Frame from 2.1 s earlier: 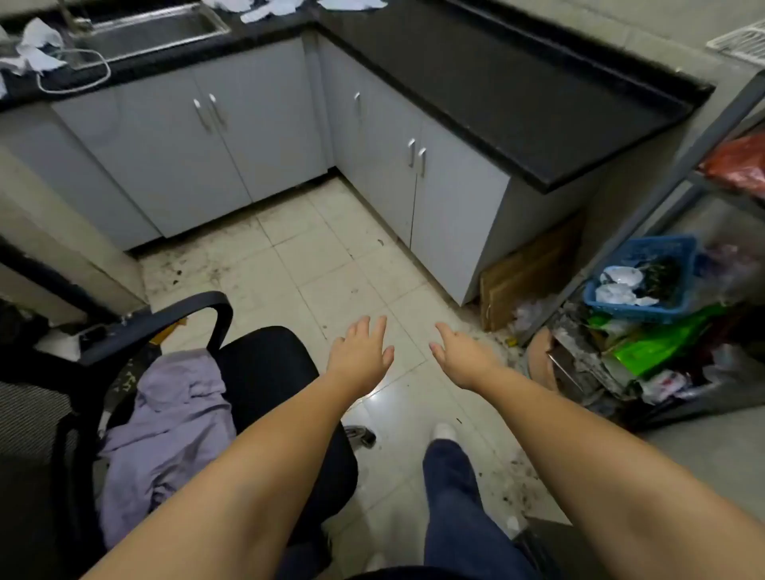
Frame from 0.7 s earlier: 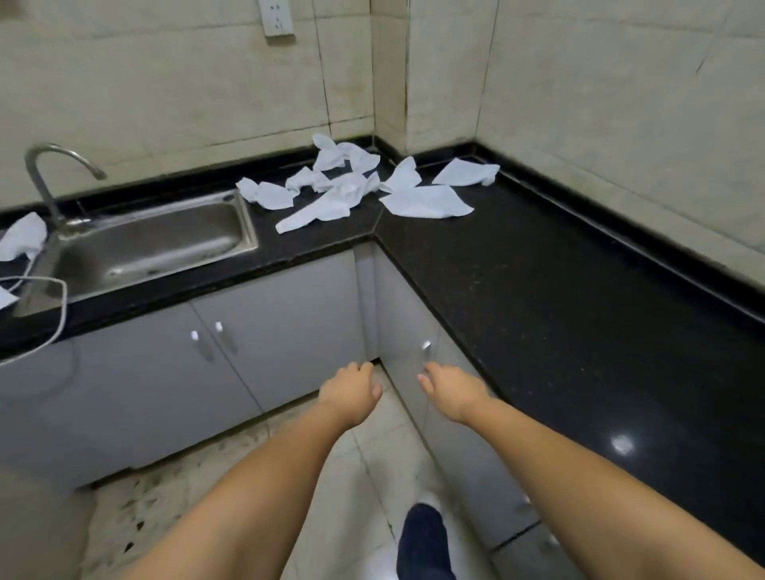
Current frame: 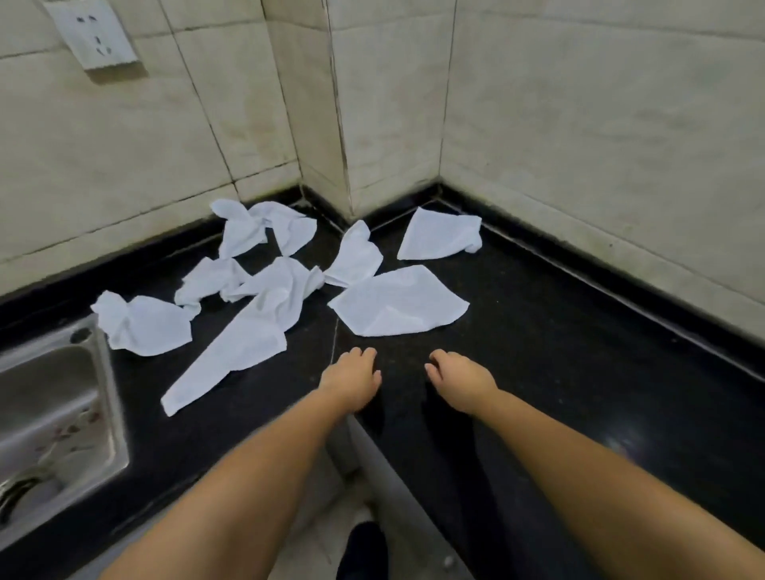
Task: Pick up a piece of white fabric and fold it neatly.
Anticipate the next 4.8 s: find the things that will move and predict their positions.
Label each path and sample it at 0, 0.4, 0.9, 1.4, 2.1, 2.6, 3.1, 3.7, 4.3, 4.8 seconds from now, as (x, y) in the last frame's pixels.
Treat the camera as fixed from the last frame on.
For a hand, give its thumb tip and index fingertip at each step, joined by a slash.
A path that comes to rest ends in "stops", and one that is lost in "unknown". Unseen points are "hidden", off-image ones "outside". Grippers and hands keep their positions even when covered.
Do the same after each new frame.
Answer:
white square cloth: (398, 303) (398, 303) (401, 300) (481, 284) (517, 302) (481, 379) (487, 381) (474, 378) (479, 316) (467, 377)
left hand: (378, 367)/(372, 353) (339, 317)/(353, 309) (343, 306)/(346, 306) (425, 274)/(428, 279) (455, 268)/(463, 273) (424, 348)/(422, 356) (445, 324)/(441, 326) (427, 358)/(414, 354) (450, 271)/(454, 269) (431, 386)/(435, 383)
right hand: (426, 360)/(432, 359) (388, 304)/(386, 293) (409, 299)/(408, 304) (541, 270)/(538, 261) (599, 306)/(596, 307) (545, 393)/(546, 399) (553, 376)/(553, 377) (442, 329)/(443, 322) (510, 274)/(510, 268) (496, 396)/(496, 392)

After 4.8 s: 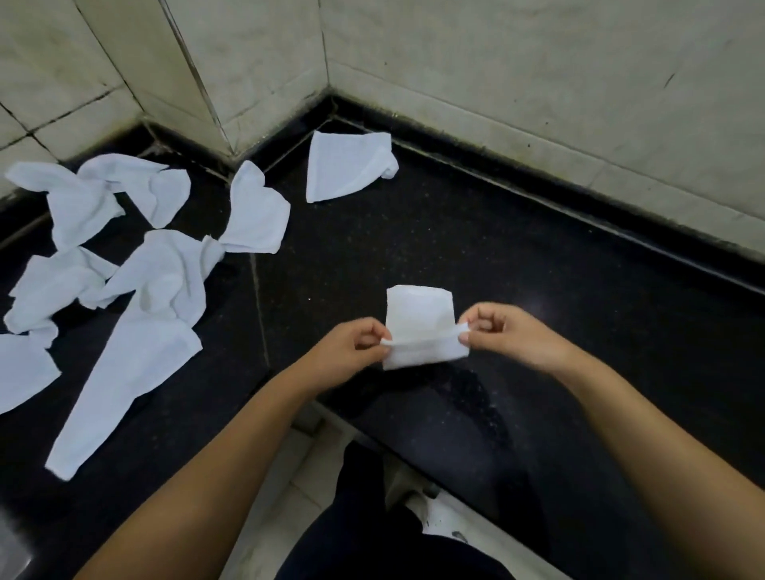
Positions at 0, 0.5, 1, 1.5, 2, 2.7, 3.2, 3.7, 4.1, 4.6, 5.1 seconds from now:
white square cloth: (423, 326) (424, 331) (424, 330) (429, 323) (507, 379) outside hidden hidden hidden hidden hidden
left hand: (390, 349)/(393, 347) (392, 307)/(392, 305) (392, 304)/(378, 301) (398, 318)/(395, 316) (460, 350)/(453, 319) outside unknown
right hand: (459, 340)/(457, 336) (455, 310)/(459, 313) (457, 311)/(467, 315) (454, 321)/(457, 323) (540, 367)/(532, 351) outside unknown

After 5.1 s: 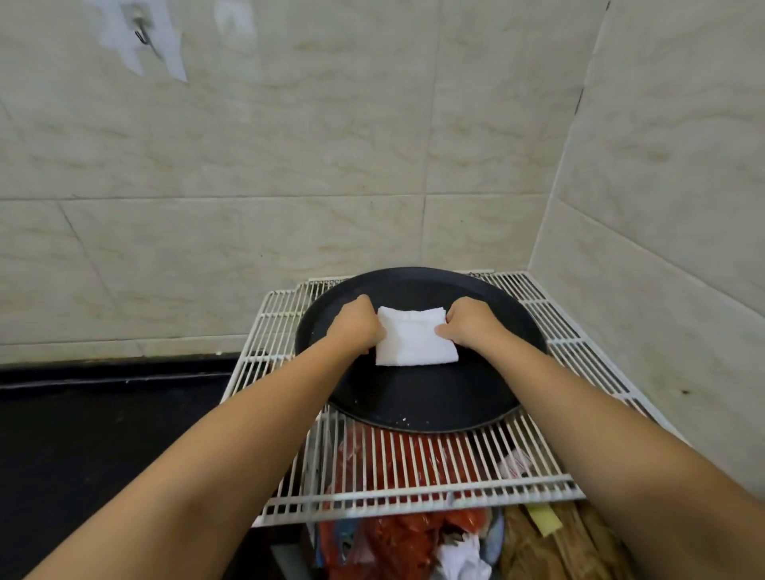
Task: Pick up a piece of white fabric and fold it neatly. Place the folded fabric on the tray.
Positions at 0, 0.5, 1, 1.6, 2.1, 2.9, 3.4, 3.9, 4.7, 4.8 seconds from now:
white square cloth: (415, 337) (378, 364) hidden hidden hidden hidden hidden hidden hidden hidden
left hand: (374, 329)/(369, 318) (88, 373)/(83, 375) outside outside outside outside outside outside outside outside
right hand: (443, 328)/(457, 330) (154, 361)/(172, 357) outside outside outside outside outside outside outside outside

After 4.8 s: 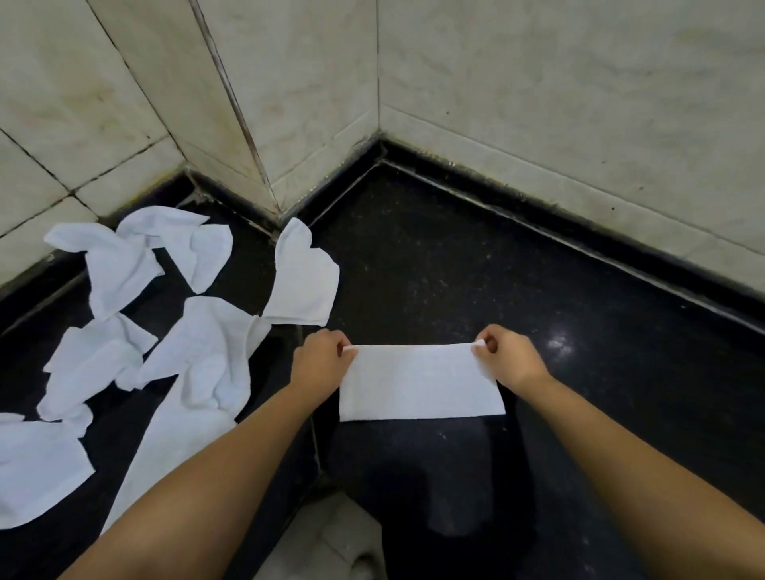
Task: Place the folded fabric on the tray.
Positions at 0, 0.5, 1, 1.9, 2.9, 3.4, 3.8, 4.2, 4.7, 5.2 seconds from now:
white square cloth: (421, 381) (427, 388) (433, 394) (376, 372) (376, 385) (382, 375) (473, 462) outside hidden hidden
left hand: (352, 345)/(349, 351) (462, 344)/(489, 326) (473, 351)/(508, 348) (330, 351)/(346, 343) (344, 379)/(333, 389) (355, 373)/(348, 372) (440, 452)/(448, 436) outside unknown
right hand: (482, 342)/(478, 347) (495, 371)/(505, 383) (493, 397)/(501, 400) (343, 399)/(345, 386) (404, 363)/(408, 367) (413, 368)/(414, 369) (520, 481)/(517, 474) outside unknown

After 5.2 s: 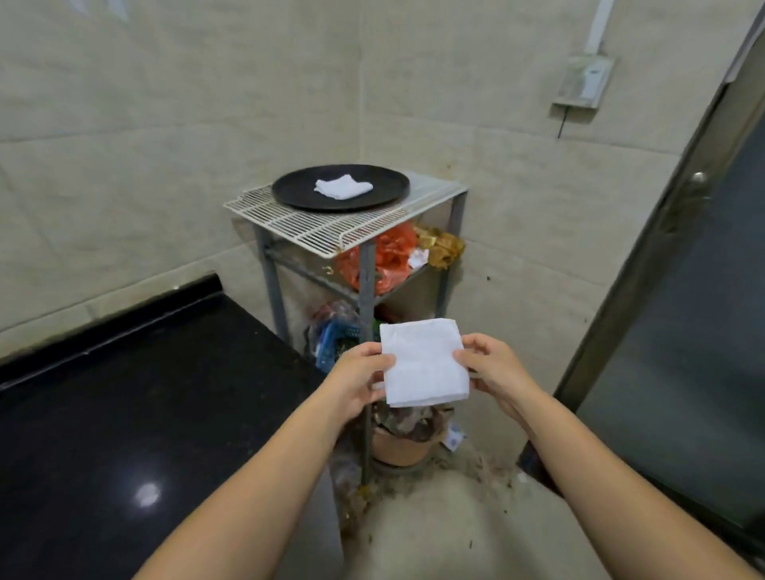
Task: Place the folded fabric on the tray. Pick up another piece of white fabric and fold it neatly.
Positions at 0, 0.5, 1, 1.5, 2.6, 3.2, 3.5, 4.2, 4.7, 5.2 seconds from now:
white square cloth: (424, 362) (374, 184) (342, 177) (342, 186) hidden hidden hidden hidden hidden hidden
left hand: (394, 360)/(397, 352) (351, 182)/(353, 183) (326, 181)/(327, 177) (326, 189)/(321, 189) unknown
right hand: (454, 354)/(450, 350) (391, 176)/(386, 171) (353, 174)/(350, 173) (355, 178)/(352, 176) outside unknown

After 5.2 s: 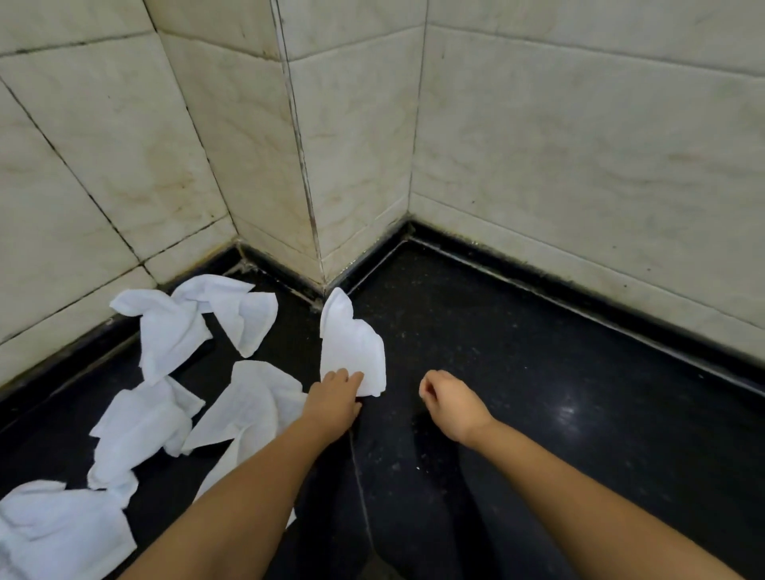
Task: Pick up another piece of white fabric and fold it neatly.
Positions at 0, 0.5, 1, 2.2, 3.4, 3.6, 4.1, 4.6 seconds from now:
white square cloth: (350, 346) (350, 347) (392, 352) (582, 542) (562, 515) (539, 523) (503, 519) (528, 525)
left hand: (360, 393)/(360, 372) (355, 384)/(358, 379) (370, 360)/(365, 372) (502, 570)/outside (486, 504)/(462, 488) (462, 495)/(451, 480) (414, 457)/(419, 445) (483, 473)/(480, 473)
right hand: (430, 389)/(431, 399) (381, 383)/(375, 378) (444, 339)/(444, 347) outside (552, 448)/(538, 428) (488, 462)/(461, 438) (457, 447)/(441, 433) (503, 434)/(499, 436)

